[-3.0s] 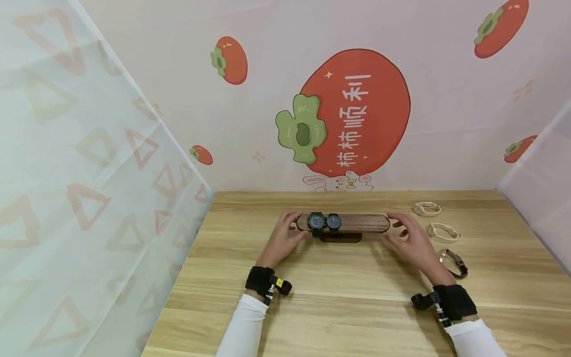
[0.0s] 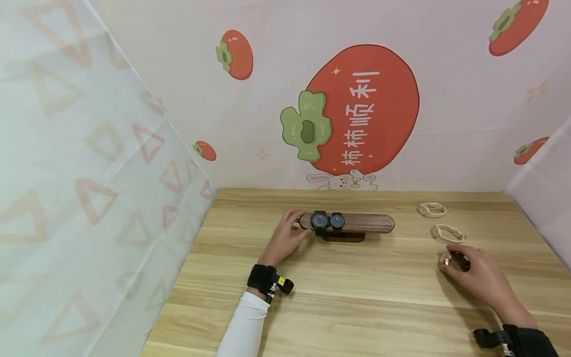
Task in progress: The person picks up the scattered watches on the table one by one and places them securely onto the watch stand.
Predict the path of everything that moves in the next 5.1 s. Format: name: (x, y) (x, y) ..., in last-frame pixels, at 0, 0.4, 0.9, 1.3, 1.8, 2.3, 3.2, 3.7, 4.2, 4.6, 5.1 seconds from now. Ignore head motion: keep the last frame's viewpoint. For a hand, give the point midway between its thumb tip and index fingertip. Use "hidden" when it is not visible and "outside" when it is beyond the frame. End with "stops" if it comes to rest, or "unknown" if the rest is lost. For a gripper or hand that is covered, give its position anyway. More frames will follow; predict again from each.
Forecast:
white-faced watch with dark brown strap: (454, 261) (452, 259) (444, 254) (437, 249) (432, 245) (426, 243) (412, 234) (406, 228) (398, 224) (393, 223) (390, 222)
right hand: (440, 259) (440, 258) (435, 252) (432, 250) (429, 247) (424, 246) (409, 236) (405, 230) (396, 226) (392, 224) (388, 224)

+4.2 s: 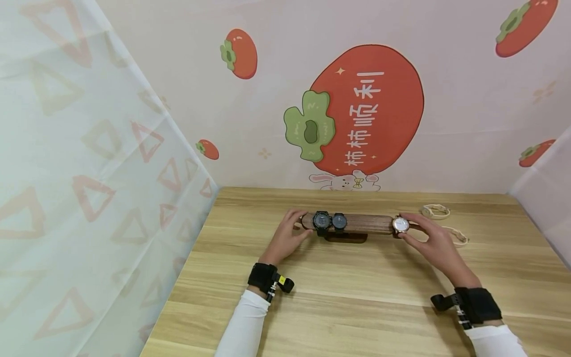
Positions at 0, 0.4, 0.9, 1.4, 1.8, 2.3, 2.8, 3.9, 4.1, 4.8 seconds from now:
white-faced watch with dark brown strap: (401, 225) (396, 224) (393, 223) (392, 224) (391, 224) (390, 224) (389, 224) (383, 223) (379, 223) (374, 222)
right hand: (399, 227) (395, 226) (390, 225) (390, 226) (390, 225) (390, 225) (388, 225) (382, 224) (378, 225) (374, 224)

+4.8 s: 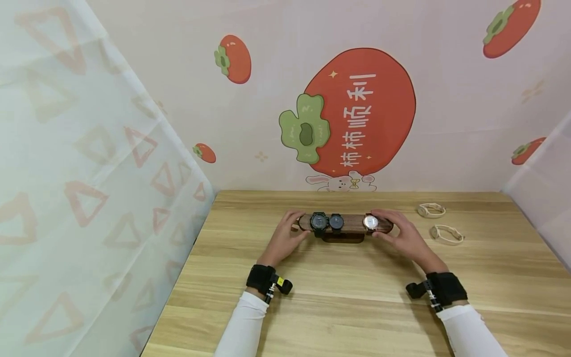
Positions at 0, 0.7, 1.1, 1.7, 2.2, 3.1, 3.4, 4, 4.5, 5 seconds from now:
white-faced watch with dark brown strap: (370, 222) (370, 223) (366, 222) (359, 222) (354, 221) stops
right hand: (370, 224) (370, 224) (366, 224) (358, 224) (354, 224) (355, 225) (368, 223) (404, 226) (424, 231) (431, 233)

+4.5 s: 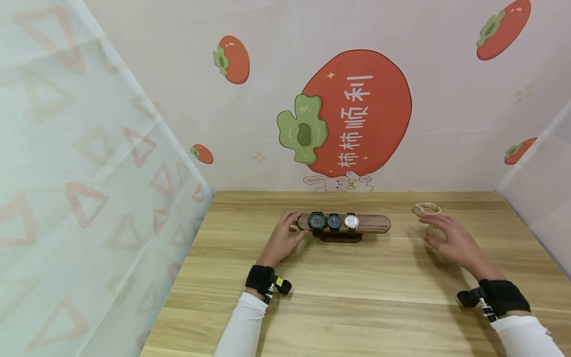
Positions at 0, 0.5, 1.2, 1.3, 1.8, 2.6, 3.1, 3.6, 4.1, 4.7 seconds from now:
cream watch: (434, 232) (436, 233) (434, 233) (434, 233) (433, 234) (428, 234) (424, 231) (416, 227) (408, 225) (398, 223)
right hand: (421, 230) (427, 232) (429, 233) (429, 233) (428, 234) (425, 234) (420, 229) (412, 226) (403, 226) (395, 225)

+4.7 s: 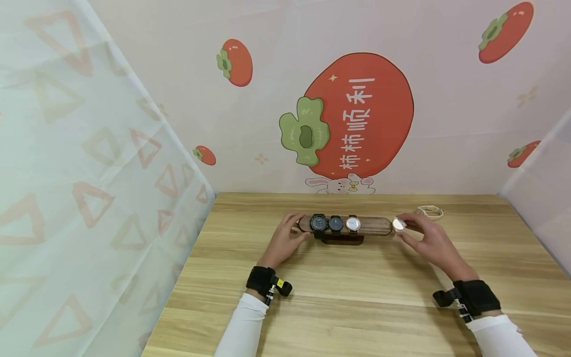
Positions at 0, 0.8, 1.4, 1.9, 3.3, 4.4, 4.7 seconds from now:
cream watch: (399, 225) (390, 225) (385, 224) (384, 225) (381, 225) (371, 224) (368, 224)
right hand: (396, 227) (388, 227) (382, 226) (380, 227) (378, 226) (368, 226) (365, 226)

